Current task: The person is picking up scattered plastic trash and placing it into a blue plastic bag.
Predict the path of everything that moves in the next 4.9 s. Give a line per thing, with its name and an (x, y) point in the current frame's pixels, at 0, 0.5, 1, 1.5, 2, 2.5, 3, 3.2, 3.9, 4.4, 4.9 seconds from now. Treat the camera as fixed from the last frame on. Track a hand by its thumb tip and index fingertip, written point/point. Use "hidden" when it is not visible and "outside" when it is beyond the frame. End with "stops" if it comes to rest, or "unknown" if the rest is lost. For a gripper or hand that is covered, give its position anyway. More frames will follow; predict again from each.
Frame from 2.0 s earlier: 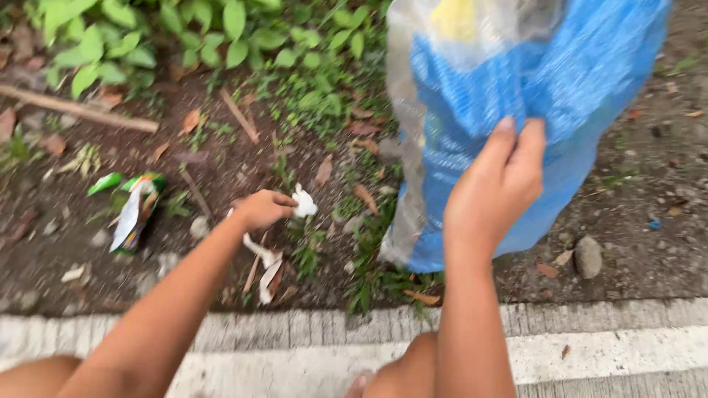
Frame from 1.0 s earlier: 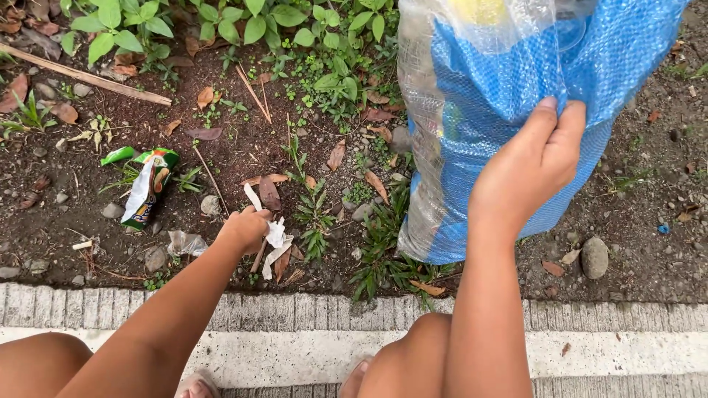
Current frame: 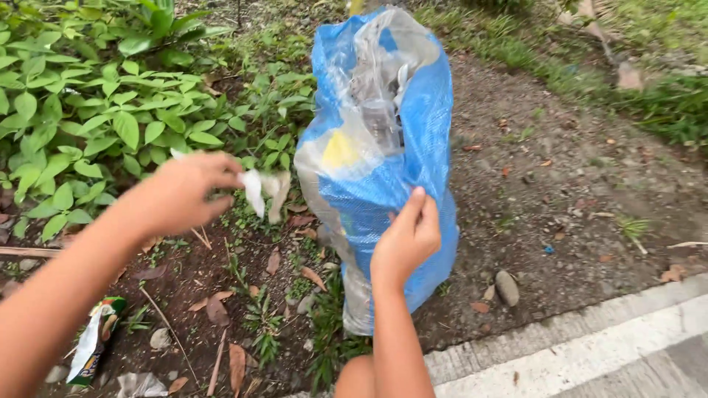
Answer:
blue woven plastic sack: (378, 171) (416, 197) (424, 199) (412, 192) (396, 200) (335, 182) (238, 158) (221, 170) (206, 190) (201, 194) (207, 199)
crumpled white tissue and paper strip: (260, 190) (412, 64) (464, 148) (428, 160) hidden hidden hidden hidden hidden hidden hidden
green snack wrapper: (95, 341) (95, 341) (95, 341) (95, 341) (95, 341) (95, 341) (95, 341) (95, 341) (95, 341) (95, 341) (92, 364)
clear plastic scrap: (140, 385) (140, 385) (140, 385) (140, 385) (140, 385) (140, 385) (140, 385) (140, 385) (140, 385) outside (122, 365)
left hand: (228, 208)/(242, 192) (367, 81)/(385, 65) (435, 134)/(440, 133) (367, 137)/(358, 124) (326, 119)/(323, 116) (227, 65)/(217, 59) (199, 64)/(204, 63) (209, 86)/(206, 73) (126, 358)/(135, 351) outside (137, 397)/(128, 380)
right hand: (419, 191)/(404, 197) (458, 192)/(466, 167) (471, 204)/(485, 172) (466, 196)/(475, 166) (461, 95)/(461, 112) (480, 70)/(472, 66) (343, 95)/(337, 86) (196, 150)/(222, 59) (190, 204)/(202, 140) (197, 203)/(195, 145) (189, 206)/(192, 146)

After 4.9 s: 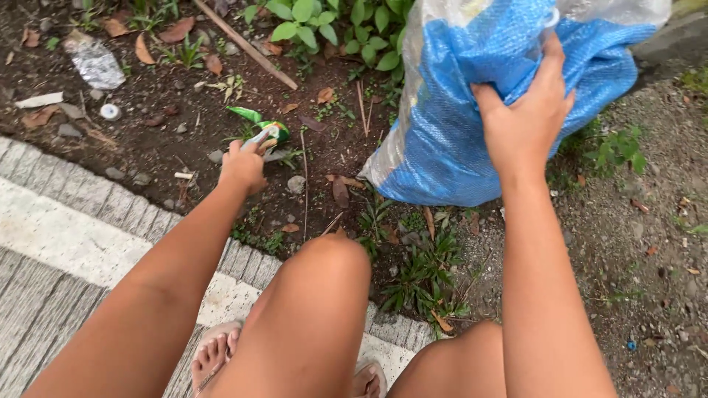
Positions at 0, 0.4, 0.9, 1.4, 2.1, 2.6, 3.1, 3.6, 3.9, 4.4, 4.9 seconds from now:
blue woven plastic sack: (498, 94) (514, 99) (548, 68) (590, 82) (621, 115) (684, 122) outside outside outside outside outside
green snack wrapper: (265, 138) (270, 144) (289, 146) (287, 143) (537, 154) outside outside (667, 231) (702, 236) (691, 272) (691, 272)
clear plastic scrap: (277, 156) (270, 164) (290, 163) (303, 166) (600, 214) outside outside hidden hidden hidden hidden
left hand: (259, 183)/(259, 164) (253, 185)/(255, 175) (276, 190)/(275, 177) (281, 191)/(283, 178) (543, 284)/(516, 241) outside outside outside/(703, 232) outside (639, 308)/(609, 294) (608, 198)/(576, 198)
right hand: (476, 86)/(551, 30) (487, 91)/(566, 33) (501, 95)/(584, 36) (524, 115)/(596, 61) (633, 249)/(655, 225) outside outside outside outside outside outside

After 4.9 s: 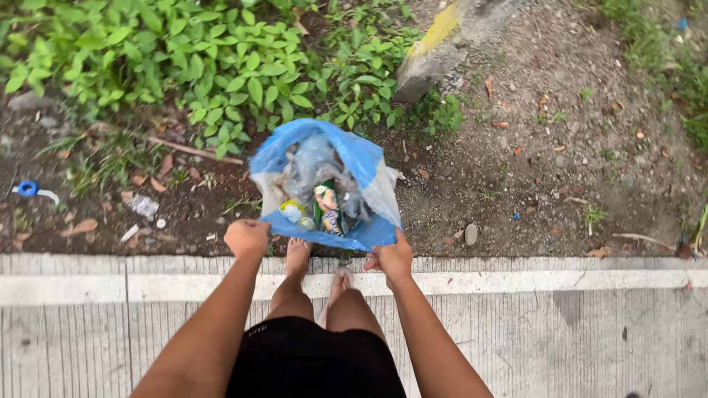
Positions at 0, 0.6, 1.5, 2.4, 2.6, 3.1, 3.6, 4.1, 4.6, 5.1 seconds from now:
blue woven plastic sack: (326, 186) (344, 227) (269, 310) (173, 285) (153, 256) (33, 197) (84, 171) outside outside outside
left hand: (266, 223)/(262, 224) (283, 289)/(281, 281) outside outside outside outside outside outside outside (7, 183)/(20, 176)
right hand: (377, 250)/(390, 226) (407, 248)/(431, 255) (346, 255)/(332, 246) (247, 263)/(224, 251) (224, 240)/(210, 234) (113, 193)/(103, 186) (168, 217)/(172, 207) (47, 253)/(41, 227) outside outside/(12, 163)

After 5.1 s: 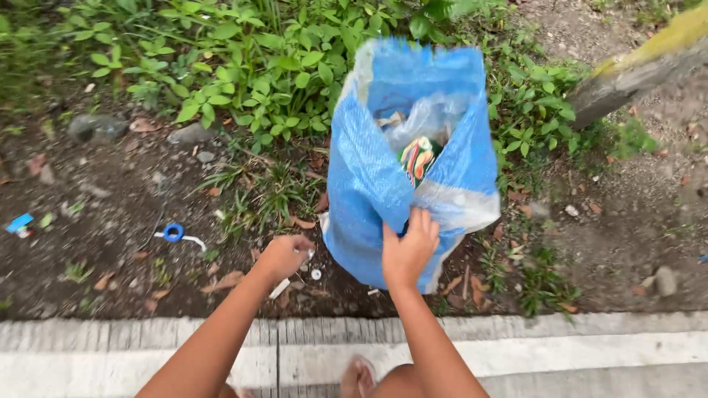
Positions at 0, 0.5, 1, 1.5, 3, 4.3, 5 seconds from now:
blue woven plastic sack: (409, 166) (414, 186) (400, 196) (405, 201) (423, 217) (409, 213) (403, 200)
crumpled clear plastic wrapper: (310, 285) (310, 285) (303, 236) (317, 250) (379, 279) (327, 270) (317, 252)
left hand: (306, 252)/(310, 245) (295, 227)/(299, 224) (289, 243)/(308, 239) (308, 249)/(310, 243) (369, 275)/(368, 274) (316, 270)/(313, 267) (303, 251)/(303, 247)
right hand: (384, 219)/(406, 213) (433, 192)/(445, 189) (421, 186)/(433, 184) (424, 185)/(433, 189) (446, 192)/(455, 195) (430, 187)/(438, 189) (416, 182)/(426, 183)

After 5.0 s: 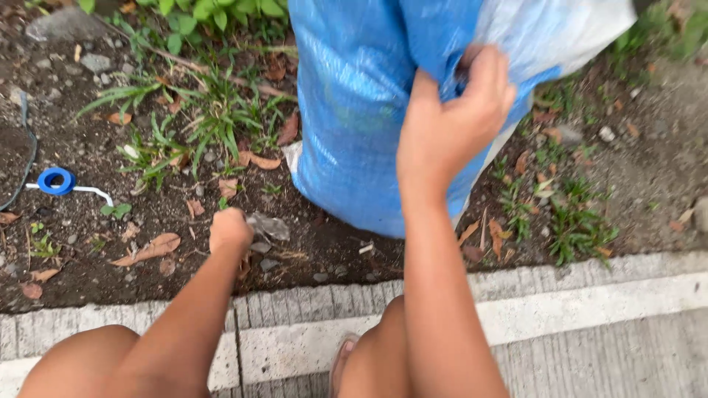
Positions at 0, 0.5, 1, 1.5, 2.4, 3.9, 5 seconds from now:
blue woven plastic sack: (404, 111) outside (323, 21) outside (344, 10) (402, 90) (376, 90)
crumpled clear plastic wrapper: (269, 228) (188, 81) hidden outside hidden hidden hidden
blue tape spool: (55, 181) (55, 181) (55, 181) (55, 181) (55, 181) (92, 176) (121, 184)
left hand: (244, 226)/(245, 221) (150, 63)/(143, 49) unknown
right hand: (431, 67)/(457, 63) (428, 60)/(466, 59) (454, 49)/(438, 31) outside outside (291, 136)/outside (282, 120)/outside

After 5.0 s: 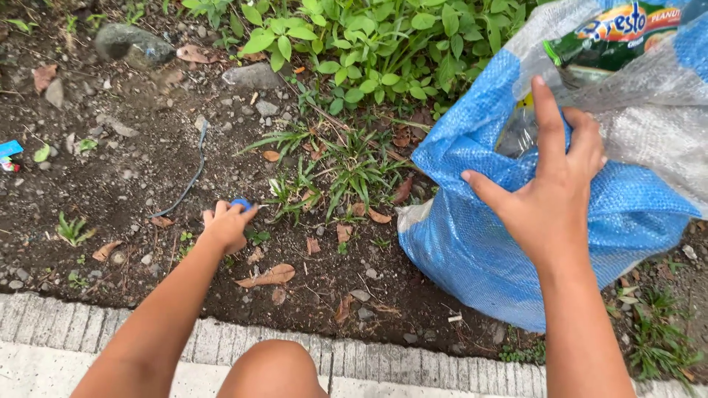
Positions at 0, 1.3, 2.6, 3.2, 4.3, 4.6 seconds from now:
blue woven plastic sack: (559, 171) (554, 158) (561, 173) (532, 44) (431, 52) (437, 38)
blue tape spool: (240, 206) (243, 202) (227, 182) (276, 114) (439, 192) (408, 193)
bent white straw: hidden (239, 269) (256, 195) hidden hidden hidden
left hand: (233, 241)/(254, 217) (260, 233)/(257, 214) (237, 199)/(229, 201) (306, 151)/(289, 144) (464, 152)/(440, 161) (426, 178)/(415, 182)
right hand: (466, 180)/(540, 88) (445, 167)/(518, 63) (440, 181)/(520, 103) (578, 234)/(632, 190) outside outside

